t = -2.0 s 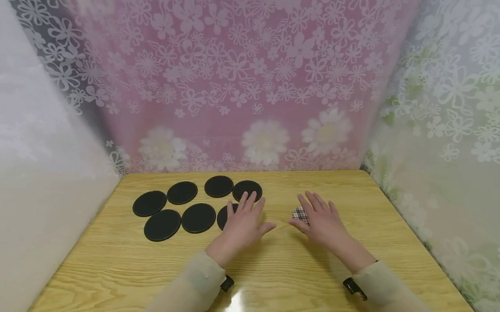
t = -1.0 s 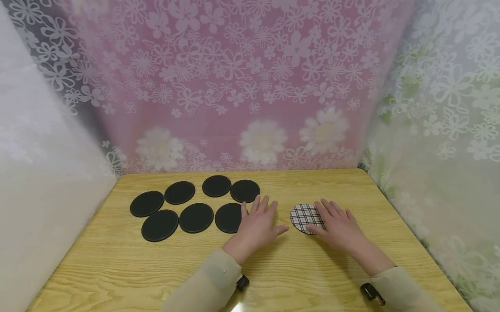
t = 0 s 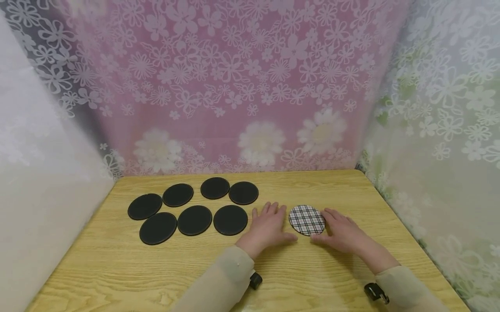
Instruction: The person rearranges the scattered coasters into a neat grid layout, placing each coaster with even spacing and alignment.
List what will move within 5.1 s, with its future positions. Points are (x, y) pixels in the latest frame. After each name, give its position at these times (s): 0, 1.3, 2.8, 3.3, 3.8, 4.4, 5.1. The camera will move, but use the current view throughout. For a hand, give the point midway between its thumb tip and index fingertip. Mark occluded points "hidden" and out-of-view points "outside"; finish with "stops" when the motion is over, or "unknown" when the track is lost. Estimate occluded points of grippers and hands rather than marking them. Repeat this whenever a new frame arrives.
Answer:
plaid coaster: (307, 220) (308, 221) (291, 220) (289, 221) stops
left hand: (296, 220) (301, 225) (285, 222) (283, 225) (283, 226) (288, 225) (284, 221)
right hand: (321, 224) (322, 225) (305, 223) (302, 226) (302, 226) (307, 225) (304, 216)

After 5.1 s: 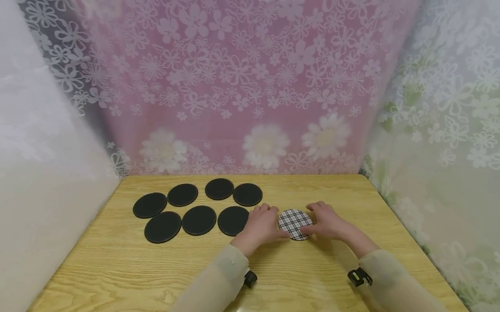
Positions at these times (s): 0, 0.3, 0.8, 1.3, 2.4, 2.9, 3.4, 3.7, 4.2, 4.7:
left hand: (288, 223) (279, 214) (258, 202) (249, 196) (246, 197) (246, 197) (246, 197) (246, 198) (247, 197) (250, 194)
right hand: (308, 218) (298, 209) (285, 200) (273, 196) (264, 198) (264, 198) (263, 198) (264, 198) (264, 197) (267, 194)

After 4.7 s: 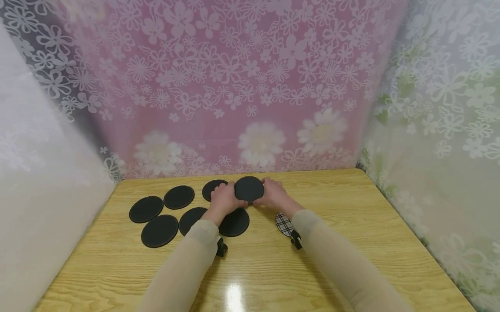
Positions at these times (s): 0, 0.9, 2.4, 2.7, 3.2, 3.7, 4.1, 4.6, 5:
black round coaster: (249, 189) (272, 189) (285, 193) stops
left hand: (246, 193) (269, 192) (281, 196) (281, 196) (281, 197) (281, 196) (279, 192) (264, 192) (252, 198)
right hand: (263, 192) (285, 192) (299, 196) (301, 196) (301, 196) (301, 196) (305, 190) (296, 188) (282, 196)

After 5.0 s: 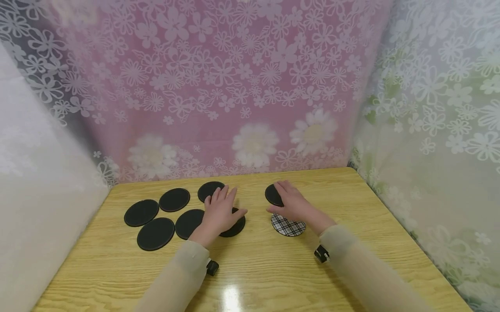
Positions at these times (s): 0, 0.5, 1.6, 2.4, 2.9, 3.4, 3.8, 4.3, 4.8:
black round coaster: (230, 223) (230, 223) (230, 223) (228, 222) (229, 221) (229, 222) (229, 221) (233, 218) (242, 216)
left hand: (247, 198) (235, 208) (225, 224) (224, 226) (225, 226) (225, 228) (226, 225) (230, 220) (239, 218)
right hand: (277, 195) (262, 202) (242, 220) (238, 223) (243, 222) (243, 223) (242, 222) (246, 219) (255, 217)

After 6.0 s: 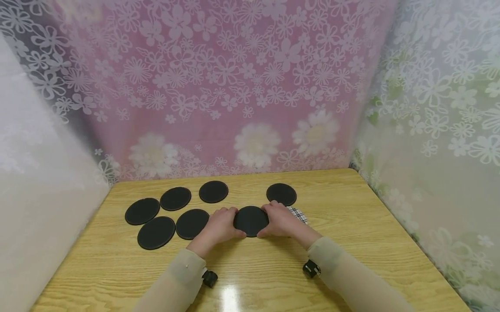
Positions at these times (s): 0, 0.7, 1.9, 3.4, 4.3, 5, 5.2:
left hand: (247, 223) (250, 225) (242, 208) (214, 193) (216, 197) (219, 195) (220, 193)
right hand: (264, 222) (267, 222) (263, 207) (231, 194) (234, 195) stops

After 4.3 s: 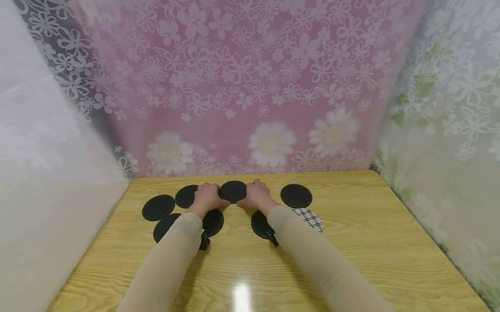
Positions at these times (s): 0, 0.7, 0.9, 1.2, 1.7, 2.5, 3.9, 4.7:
black round coaster: (233, 192) (234, 190) (236, 189) (240, 185) (252, 186) (264, 192) (267, 195) (267, 196)
left hand: (230, 196) (232, 194) (233, 192) (238, 190) (249, 191) (261, 195) (264, 198) (255, 193)
right hand: (247, 195) (250, 195) (251, 194) (255, 189) (268, 189) (280, 195) (284, 197) (275, 193)

